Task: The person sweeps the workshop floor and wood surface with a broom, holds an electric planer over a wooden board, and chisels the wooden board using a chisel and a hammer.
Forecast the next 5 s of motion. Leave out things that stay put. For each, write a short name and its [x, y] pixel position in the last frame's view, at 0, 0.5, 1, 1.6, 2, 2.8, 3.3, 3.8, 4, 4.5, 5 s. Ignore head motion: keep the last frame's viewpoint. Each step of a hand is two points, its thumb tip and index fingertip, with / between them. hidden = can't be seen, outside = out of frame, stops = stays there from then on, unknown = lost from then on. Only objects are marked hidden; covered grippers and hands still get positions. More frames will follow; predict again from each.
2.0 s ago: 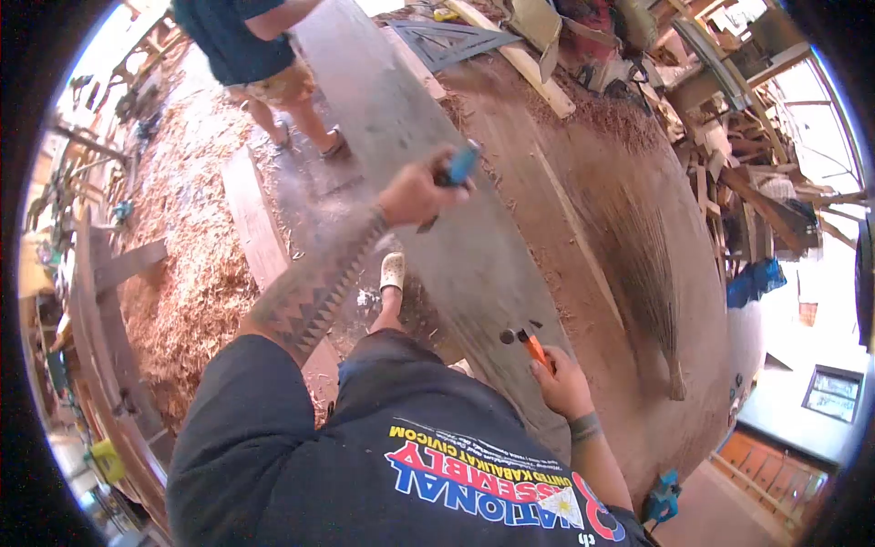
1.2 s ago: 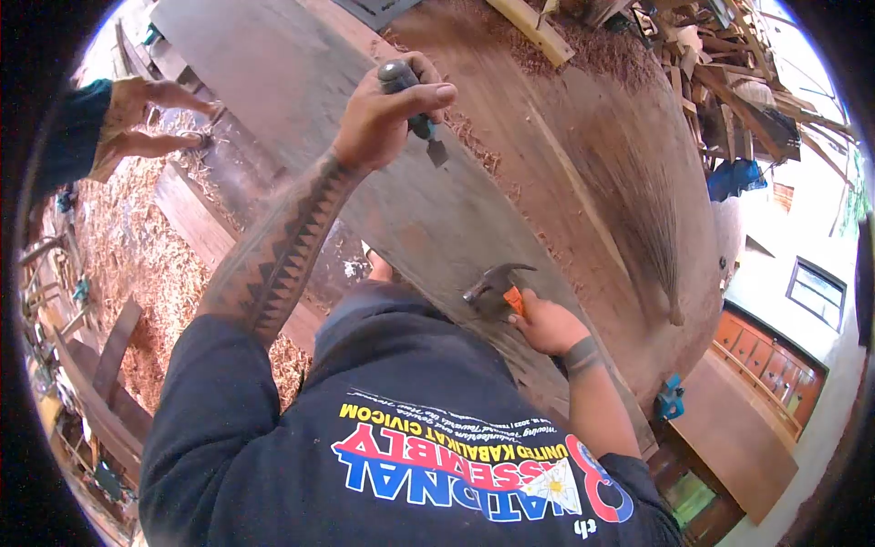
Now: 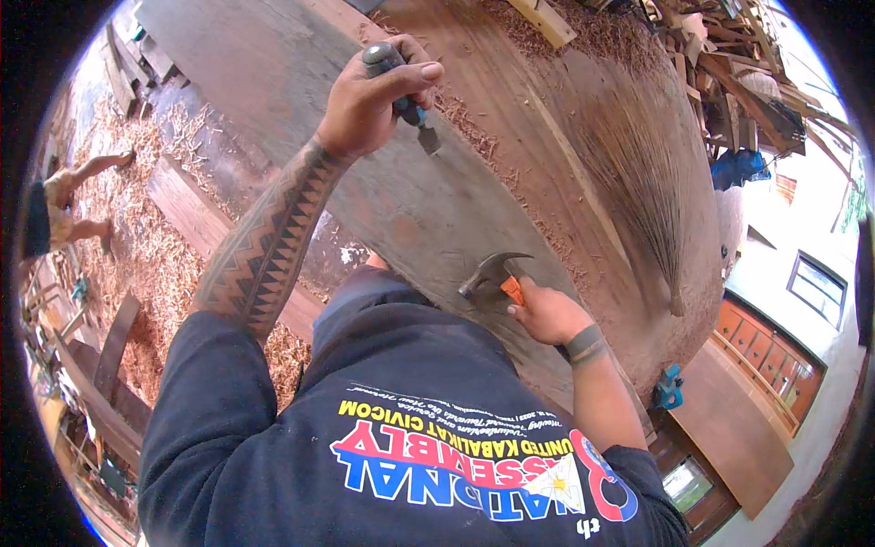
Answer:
blue-handled chisel: [406, 104] [426, 101] [449, 90] [459, 91] [465, 101] [394, 91] [392, 92] [498, 218] [405, 91] [387, 104] [360, 123]
orange and black claw hammer: [515, 291] [515, 290] [642, 201] [604, 113] [601, 111] outside outside [558, 58] [623, 116] [626, 126] [582, 113]
left hand: [428, 69]/[415, 79] [463, 72]/[448, 82] [500, 114]/[479, 111] [502, 116]/[473, 115] [501, 119]/[474, 115] [415, 44]/[405, 49] [408, 41]/[400, 50] [501, 222]/[497, 195] [455, 85]/[437, 86] [424, 69]/[408, 75] [376, 94]/[372, 90]
right hand: [513, 310]/[526, 296] [513, 309]/[527, 298] [630, 229]/[628, 169] [661, 126]/[641, 47] [633, 128]/[607, 65] outside outside [525, 2]/outside [610, 64]/[593, 41] [613, 84]/[597, 45] [567, 116]/[559, 59]

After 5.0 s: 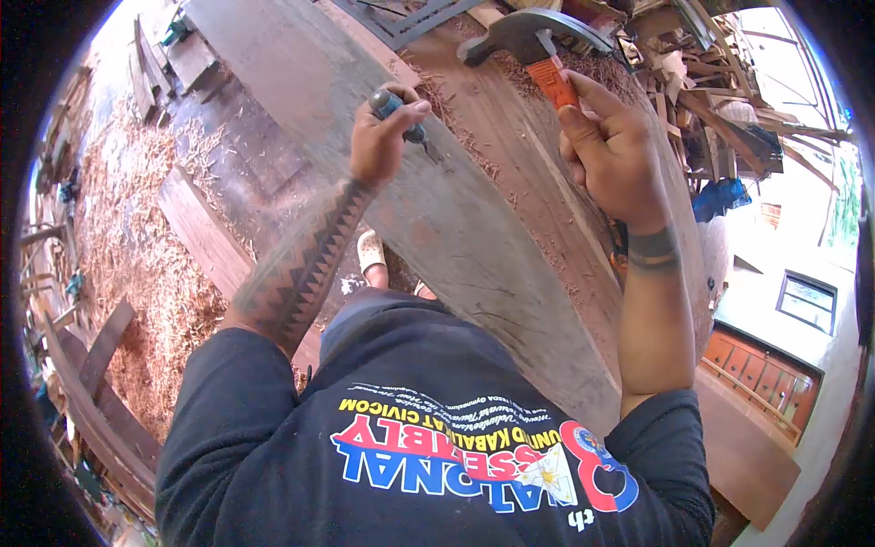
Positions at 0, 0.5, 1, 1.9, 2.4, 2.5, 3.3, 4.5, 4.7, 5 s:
blue-handled chisel: [407, 126] [408, 139] [387, 146] [354, 157] [338, 164] [340, 166] [418, 118] [381, 133] [360, 127] [338, 89]
orange and black claw hammer: [569, 112] [489, 118] [439, 133] [433, 78] [202, 136] [199, 156] [568, 242] [521, 154] [493, 117] [474, 136]
left hand: [423, 104]/[418, 103] [438, 141]/[436, 133] [445, 146]/[435, 147] [367, 157]/[371, 149] [367, 162]/[372, 153] [369, 167]/[372, 155] [469, 137]/[450, 132] [403, 149]/[391, 114] [376, 134]/[360, 106] [358, 100]/[339, 74]
right hand: [560, 112]/[554, 81] [505, 153]/[488, 103] [478, 160]/[447, 105] [433, 123]/[410, 60] [233, 140]/[255, 131] [242, 156]/[258, 143] [561, 256]/[560, 222] [551, 160]/[553, 160] [571, 97]/[556, 97] [593, 115]/[556, 112]

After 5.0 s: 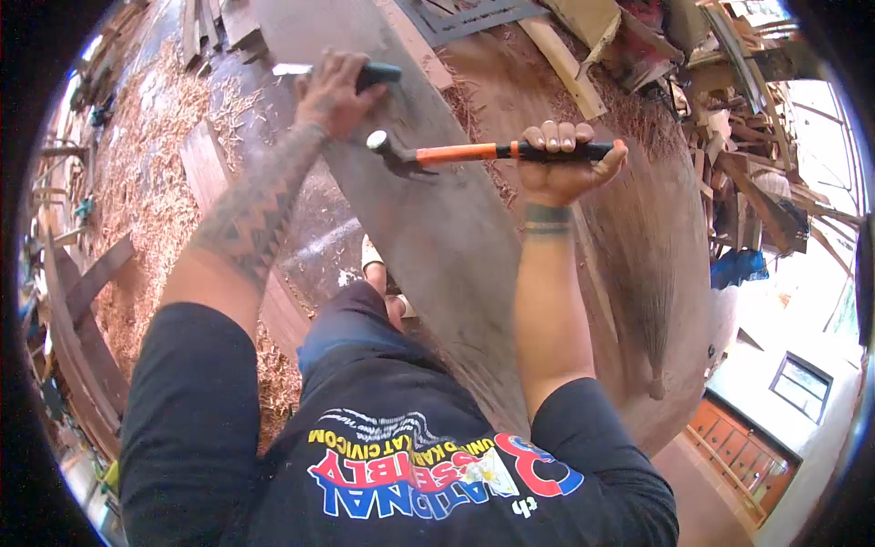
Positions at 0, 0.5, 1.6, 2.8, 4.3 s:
orange and black claw hammer: [489, 150] [512, 155] [550, 153] [364, 161] [494, 229]
left hand: [379, 89]/[365, 59] [376, 81]/[362, 48] [370, 87]/[358, 56] [442, 128]/[440, 149] [505, 118]/[499, 118]
right hand: [628, 153]/[586, 140] [641, 172]/[606, 161] [567, 149]/[545, 149] [237, 248]/[262, 213] [514, 301]/[518, 304]

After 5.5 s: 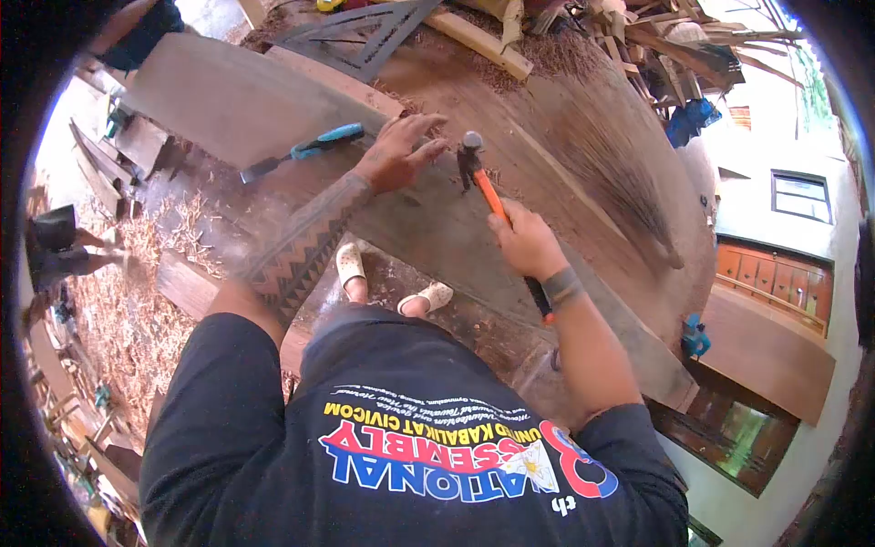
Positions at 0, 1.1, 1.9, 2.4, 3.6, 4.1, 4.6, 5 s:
orange and black claw hammer: [502, 219] [506, 210] [519, 213] [528, 208] [476, 142] [514, 129] [547, 185] [515, 223]
left hand: [442, 147]/[444, 119] [460, 134]/[448, 135] [454, 159]/[450, 158] [453, 152]/[451, 146] [463, 212]/[438, 200] [602, 253]/[598, 221] [408, 214]/[396, 173] [421, 188]/[416, 136]
right hand: [494, 218]/[498, 219] [493, 211]/[505, 216] [578, 268]/[550, 229] [608, 271]/[611, 220] [460, 28]/[480, 24] [545, 46]/[554, 48] [604, 212]/[606, 179] [554, 294]/[560, 274]

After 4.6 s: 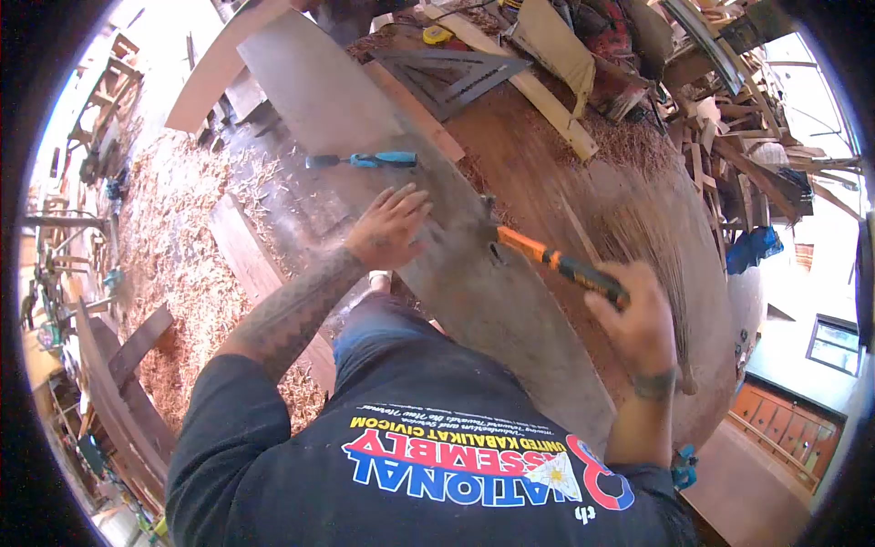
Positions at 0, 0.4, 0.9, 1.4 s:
orange and black claw hammer: [547, 256] [523, 290] [495, 297] [494, 293]
left hand: [428, 246]/[430, 206] [448, 228]/[460, 181] [381, 167]/[401, 132] [364, 144]/[382, 105]
right hand: [594, 297]/[608, 266] [531, 366]/[546, 351] [460, 358]/[471, 367] [476, 317]/[481, 324]

